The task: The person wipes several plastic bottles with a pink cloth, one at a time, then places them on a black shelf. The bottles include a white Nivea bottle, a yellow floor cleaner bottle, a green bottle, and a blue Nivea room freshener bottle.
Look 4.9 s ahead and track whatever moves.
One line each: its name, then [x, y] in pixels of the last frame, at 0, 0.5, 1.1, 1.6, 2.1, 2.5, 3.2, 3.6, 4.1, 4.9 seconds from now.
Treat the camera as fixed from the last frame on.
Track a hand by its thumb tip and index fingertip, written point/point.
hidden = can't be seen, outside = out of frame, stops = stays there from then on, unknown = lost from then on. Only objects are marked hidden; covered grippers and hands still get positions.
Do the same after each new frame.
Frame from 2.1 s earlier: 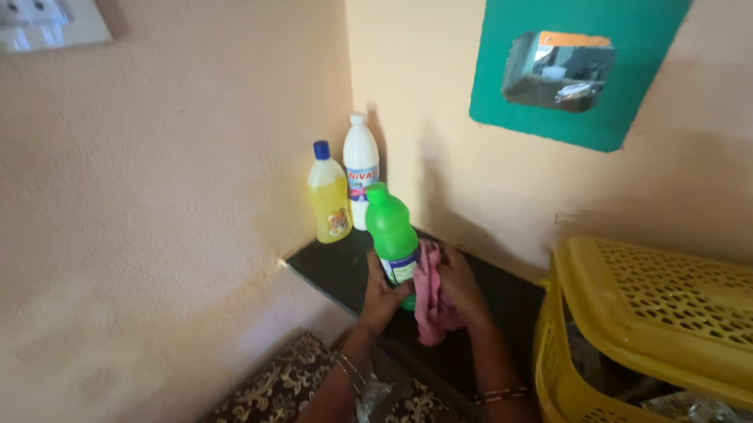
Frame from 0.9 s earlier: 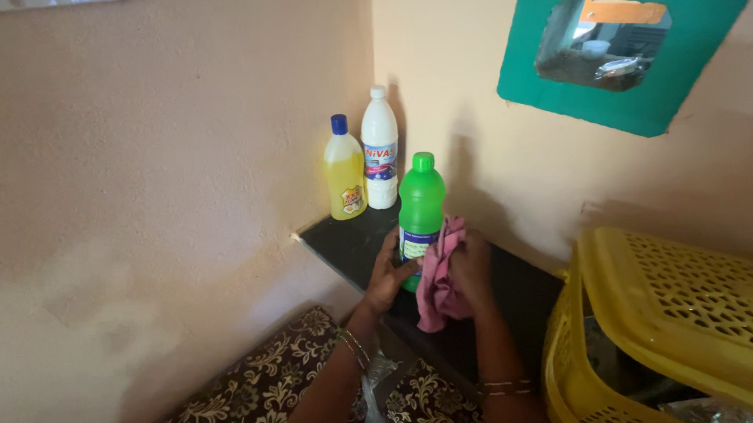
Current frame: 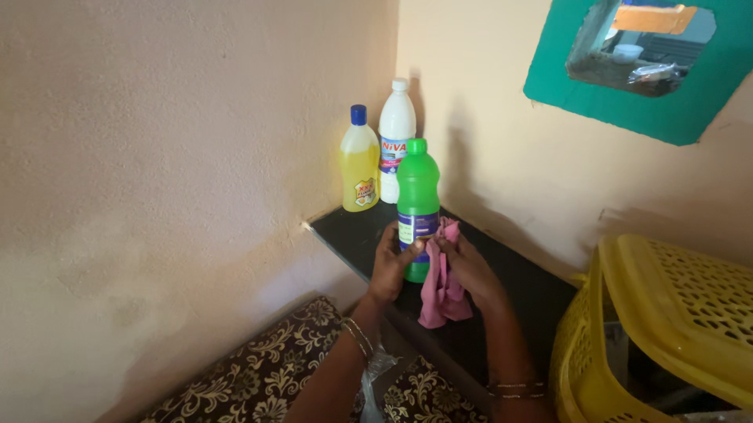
green plastic bottle: [418, 211] [392, 211] [414, 235] [393, 236] [395, 227] [394, 221] [399, 232] [385, 225] [381, 200] [388, 224]
pink cloth: [442, 276] [415, 275] [440, 254] [430, 271] [397, 289] [422, 295] [415, 206] [460, 233] [487, 195] [466, 226]
left hand: [422, 242]/[412, 220] [391, 232]/[401, 219] [405, 239]/[423, 239] [397, 226]/[416, 228] [404, 227]/[416, 235] [408, 229]/[417, 226] [417, 244]/[426, 238] [411, 251]/[426, 235] [443, 247]/[398, 199] [437, 267]/[402, 214]
right hand: [438, 235]/[432, 226] [410, 258]/[407, 224] [437, 230]/[449, 211] [421, 242]/[425, 226] [399, 293]/[384, 283] [420, 287]/[414, 270] [431, 204]/[420, 176] [472, 192]/[473, 183] [496, 198]/[522, 178] [481, 204]/[494, 187]

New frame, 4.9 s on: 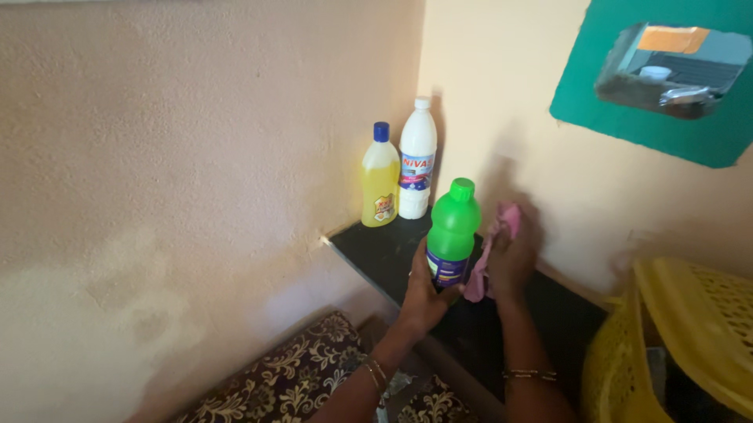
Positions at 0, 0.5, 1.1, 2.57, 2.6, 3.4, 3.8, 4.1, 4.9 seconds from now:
green plastic bottle: [451, 242] [437, 191] [470, 174] [451, 162] stops
yellow cleaner bottle with blue cap: [380, 179] [380, 179] [380, 179] [419, 208] [420, 209] [435, 214] [432, 226] [437, 219] [373, 188]
pink cloth: [492, 247] [518, 236] [497, 229] [479, 215] [478, 214] [470, 196] [447, 206] [464, 221] [406, 221]
left hand: [464, 287]/[430, 233] [450, 230]/[414, 194] [469, 217]/[442, 176] [433, 238]/[415, 215] [434, 239]/[416, 213] [439, 255]/[421, 215] [441, 257]/[425, 214] [436, 256]/[426, 215] [387, 217]/[381, 199]
right hand: [507, 225]/[520, 209] [541, 230]/[565, 221] [509, 220]/[528, 205] [485, 211]/[505, 202] [486, 209]/[505, 199] [476, 187]/[476, 167] [442, 176]/[445, 166] [476, 169]/[460, 172] [402, 231]/[407, 198]

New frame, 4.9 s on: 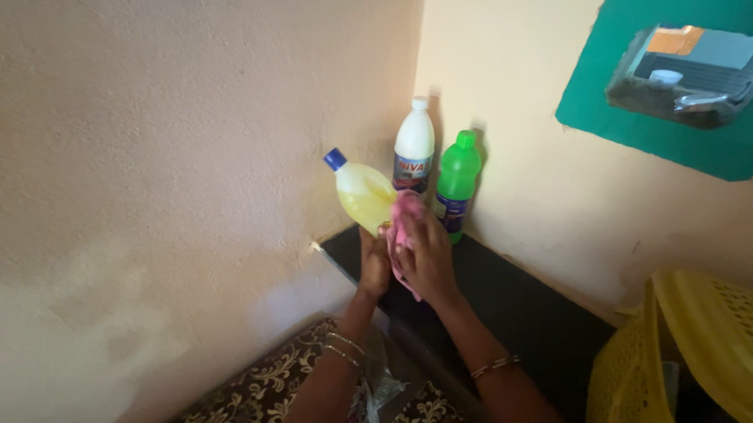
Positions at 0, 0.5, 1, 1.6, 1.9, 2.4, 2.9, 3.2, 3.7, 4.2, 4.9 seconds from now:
yellow cleaner bottle with blue cap: [368, 199] [403, 201] [442, 206] [500, 213] stops
white Nivas bottle: [413, 159] [413, 159] [413, 159] [413, 159] [413, 159] [413, 159] [420, 162] [416, 181] [408, 200] [395, 204] [395, 205]
pink cloth: [404, 235] [432, 243] [534, 215] [557, 211] [560, 213] [552, 215] [548, 214] [548, 214] [553, 214] [394, 156] [392, 170]
left hand: [383, 229]/[377, 209] [420, 223]/[392, 206] [450, 237]/[429, 209] [490, 245]/[486, 220] [472, 244]/[474, 223] [429, 212]/[413, 201] [433, 203]/[407, 177] [431, 224]/[404, 200] [427, 248]/[400, 220] [423, 249]/[400, 221] [419, 250]/[396, 220]
right hand: [400, 245]/[405, 211] [436, 230]/[430, 222] [534, 224]/[560, 213] [553, 226]/[584, 211] [554, 228]/[585, 213] [549, 233]/[576, 213] [549, 233]/[574, 210] [545, 233]/[572, 211] [548, 231]/[579, 212] [402, 176]/[394, 164] [401, 184]/[400, 180]

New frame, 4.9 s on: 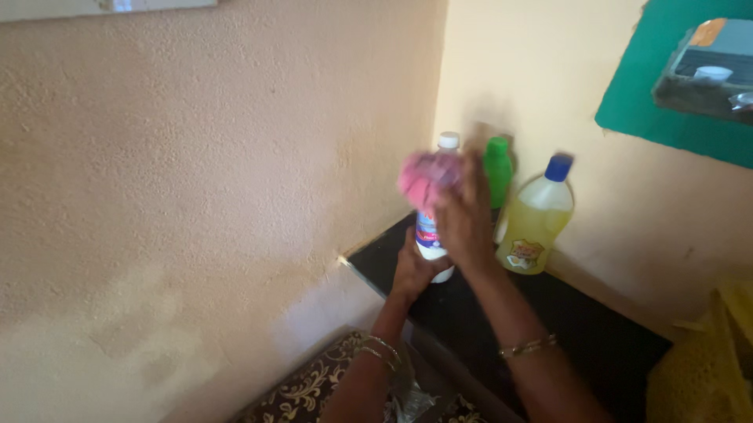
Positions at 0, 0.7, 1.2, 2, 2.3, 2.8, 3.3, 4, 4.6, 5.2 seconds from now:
pink cloth: [429, 179] [442, 163] [439, 178] [438, 195] [449, 151] [445, 200] [471, 243] [459, 251] [442, 251] [453, 251]
left hand: [455, 259]/[429, 228] [458, 267]/[434, 228] [460, 265]/[437, 228] [459, 269]/[432, 230] [459, 270]/[436, 231] [451, 265]/[430, 222] [456, 265]/[433, 231] [435, 240]/[430, 221] [412, 234]/[423, 223] [439, 241]/[425, 218]
right hand: [439, 192]/[438, 189] [435, 146]/[441, 130] [436, 170]/[456, 144] [437, 188]/[473, 146] [462, 149]/[477, 110] [443, 207]/[469, 181] [477, 246]/[481, 221] [468, 255]/[482, 217] [445, 261]/[461, 229] [460, 249]/[459, 232]

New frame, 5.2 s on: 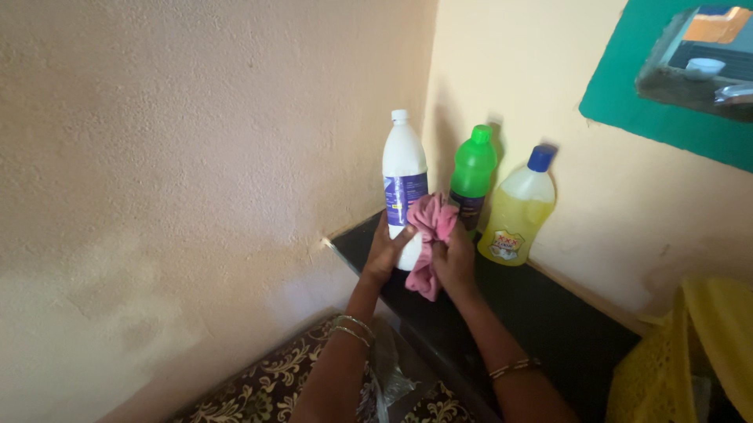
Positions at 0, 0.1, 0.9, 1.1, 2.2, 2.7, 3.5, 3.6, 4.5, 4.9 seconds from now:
white Nivas bottle: [405, 189] [405, 189] [422, 184] [423, 193] [409, 187] [408, 192] [405, 199] [406, 199] [406, 203] [408, 205]
pink cloth: [429, 237] [434, 240] [407, 210] [423, 176] [409, 237] [430, 259] [422, 252] [411, 254] stops
left hand: [415, 226]/[404, 204] [421, 232]/[407, 207] [429, 241]/[414, 203] [429, 247]/[414, 202] [402, 222]/[406, 203] [390, 217]/[402, 201] [397, 219]/[405, 215] [403, 225]/[405, 214] [392, 213]/[415, 217] [395, 214]/[414, 214]
right hand: [436, 236]/[436, 219] [440, 235]/[437, 224] [403, 228]/[416, 216] [423, 179]/[431, 161] [404, 248]/[411, 217] [433, 233]/[427, 239] [421, 240]/[424, 226] [410, 254]/[412, 234] [403, 272]/[418, 230] [402, 272]/[420, 230]

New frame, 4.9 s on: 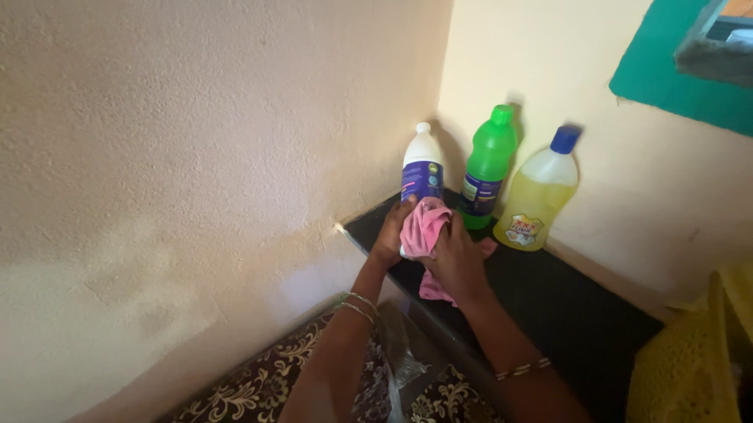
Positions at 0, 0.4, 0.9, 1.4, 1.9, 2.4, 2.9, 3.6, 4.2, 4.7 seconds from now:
white Nivas bottle: [421, 188] [418, 197] [417, 187] [440, 189] [422, 195] [421, 185] [423, 194] [410, 180] [436, 139] [433, 136]
pink cloth: [427, 239] [464, 238] [411, 229] [459, 227] [452, 232] [416, 231] [451, 240] [462, 264] [457, 256] [445, 249]
left hand: [409, 198]/[427, 198] [406, 201]/[424, 201] [429, 241]/[430, 212] [425, 214]/[439, 196] [406, 206]/[433, 198] [407, 204]/[434, 202] [404, 203]/[430, 202] [413, 196]/[404, 178] [446, 164]/[419, 138] [444, 166]/[413, 139]
right hand: [417, 256]/[435, 213] [458, 224]/[457, 210] [407, 254]/[399, 230] [460, 219]/[461, 200] [456, 217]/[444, 214] [408, 256]/[407, 237] [464, 218]/[449, 217] [457, 226]/[447, 235] [442, 235]/[442, 228] [436, 250]/[445, 237]

